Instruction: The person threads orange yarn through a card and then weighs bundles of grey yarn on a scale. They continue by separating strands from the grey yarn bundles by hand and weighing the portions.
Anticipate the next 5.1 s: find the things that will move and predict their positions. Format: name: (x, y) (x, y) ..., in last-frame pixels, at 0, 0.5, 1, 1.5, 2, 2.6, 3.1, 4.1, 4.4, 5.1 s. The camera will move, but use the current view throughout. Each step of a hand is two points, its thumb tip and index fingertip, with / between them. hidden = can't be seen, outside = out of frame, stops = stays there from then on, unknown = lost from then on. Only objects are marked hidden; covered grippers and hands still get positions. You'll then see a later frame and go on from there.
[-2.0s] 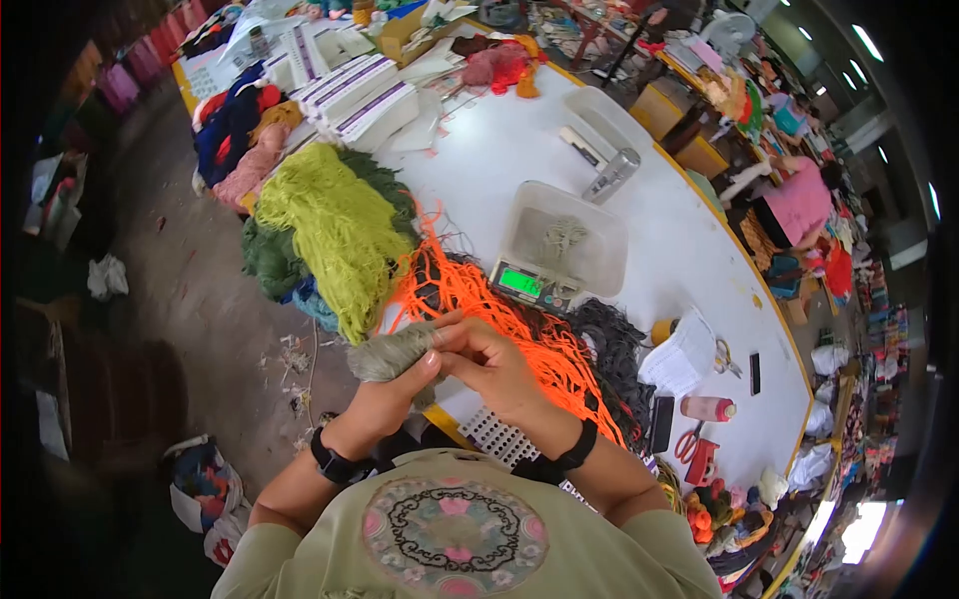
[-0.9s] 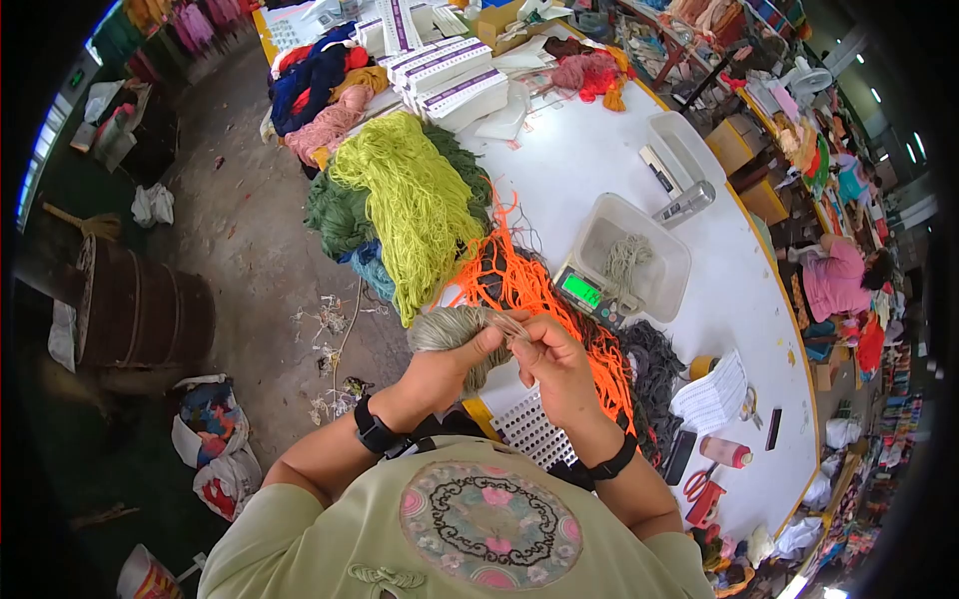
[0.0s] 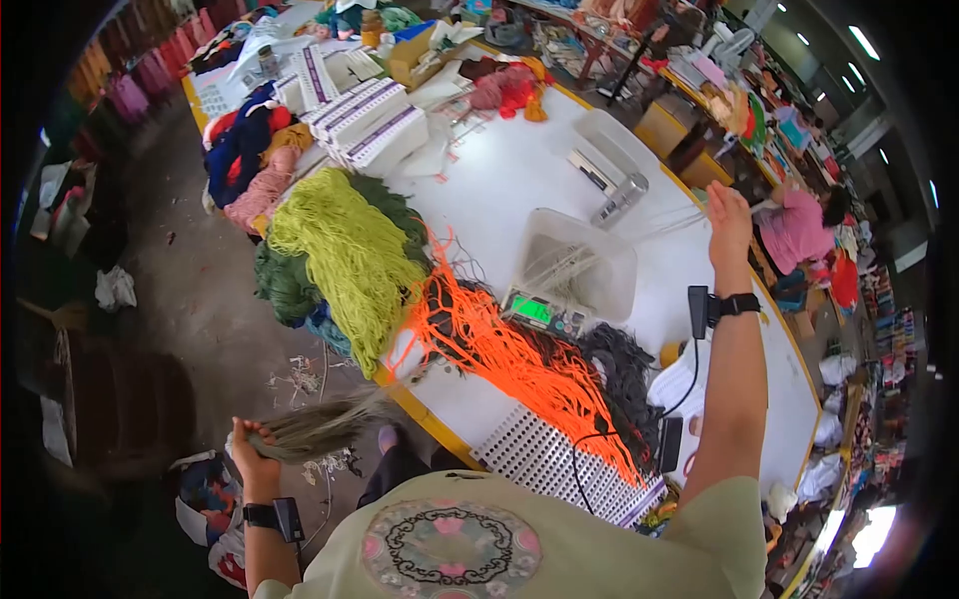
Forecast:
large grey yarn bundle: (304, 431) (302, 432) (334, 424) (284, 391) (231, 401) (235, 402) (249, 409) (202, 347) (179, 318) (257, 410)
small bunch of grey yarn strands: (569, 267) (569, 267) (569, 267) (353, 344) (267, 397) hidden hidden hidden hidden hidden
small bunch of grey yarn strands: hidden hidden hidden hidden hidden hidden (299, 414) (580, 414) (619, 427) (645, 255)
left hand: (235, 415)/(247, 425) (254, 400)/(265, 411) (276, 399)/(289, 411) (320, 379)/(345, 383) (222, 385)/(255, 414) (211, 425)/(293, 383) (285, 444)/(293, 424) (93, 274)/(97, 271) (106, 280)/(115, 273) (178, 388)/(207, 395)
right hand: (721, 192)/(714, 190) (579, 329)/(581, 321) (570, 336)/(574, 324) (347, 370)/(342, 373) (288, 412)/(291, 423) (280, 431)/(286, 423) (312, 434)/(312, 434) (688, 431)/(682, 439) (724, 430)/(716, 437) (791, 205)/(777, 192)

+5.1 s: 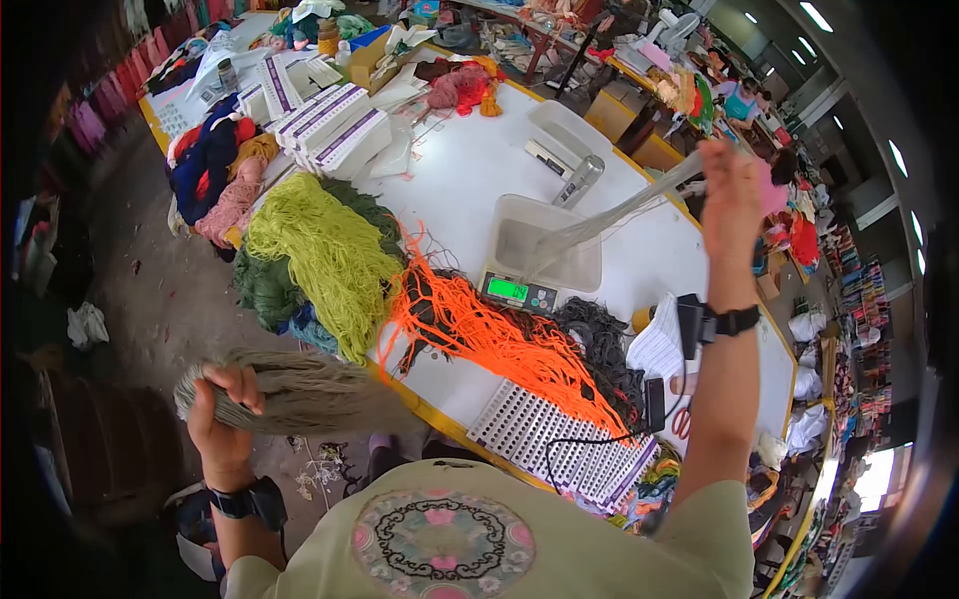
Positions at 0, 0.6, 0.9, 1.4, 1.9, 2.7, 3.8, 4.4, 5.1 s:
large grey yarn bundle: (277, 392) (334, 381) (403, 346) (422, 342) (417, 347) (331, 392) (354, 402) (323, 421) (275, 379)
small bunch of grey yarn strands: (614, 214) (553, 257) (553, 257) (553, 257) (553, 257) (553, 257) (553, 257) (552, 259) (336, 355)
left hand: (192, 380)/(223, 384) (331, 374)/(358, 390) (430, 339)/(447, 328) (453, 330)/(464, 316) (459, 326)/(475, 312) (250, 369)/(269, 379) (290, 378)/(306, 389) (289, 387)/(309, 398) (312, 362)/(341, 346)
right hand: (735, 161)/(721, 152) (542, 323)/(550, 299) (479, 347)/(478, 334) (474, 341)/(473, 343) (463, 347)/(458, 340) (646, 197)/(639, 202) (563, 312)/(561, 294) (579, 270)/(583, 276) (339, 374)/(333, 364)

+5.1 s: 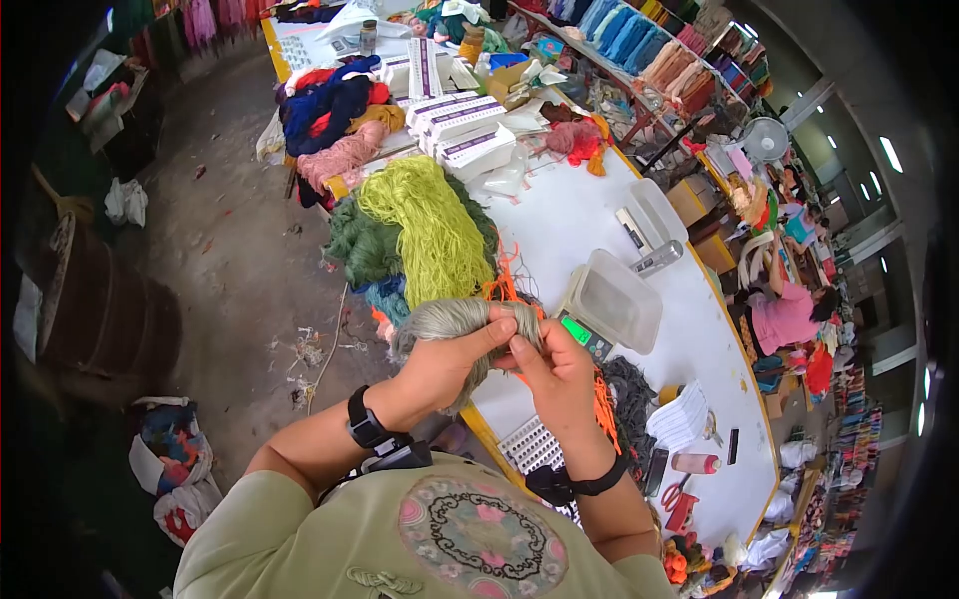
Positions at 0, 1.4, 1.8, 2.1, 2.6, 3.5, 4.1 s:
large grey yarn bundle: (447, 323) (431, 318) (451, 327) (449, 324) (452, 347) (249, 235) (438, 331)
small bunch of grey yarn strands: hidden hidden hidden hidden (519, 341) (625, 437) (726, 289)
left hand: (509, 319)/(529, 316) (439, 293)/(476, 310) (478, 315)/(522, 315) (503, 347)/(516, 320) (484, 353)/(510, 348) (206, 165)/(223, 160) (411, 289)/(417, 299)
right hand: (519, 338)/(510, 329) (516, 345)/(521, 334) (488, 353)/(498, 344) (512, 353)/(519, 349) (538, 360)/(530, 372) (707, 437)/(704, 440) (815, 275)/(806, 266)

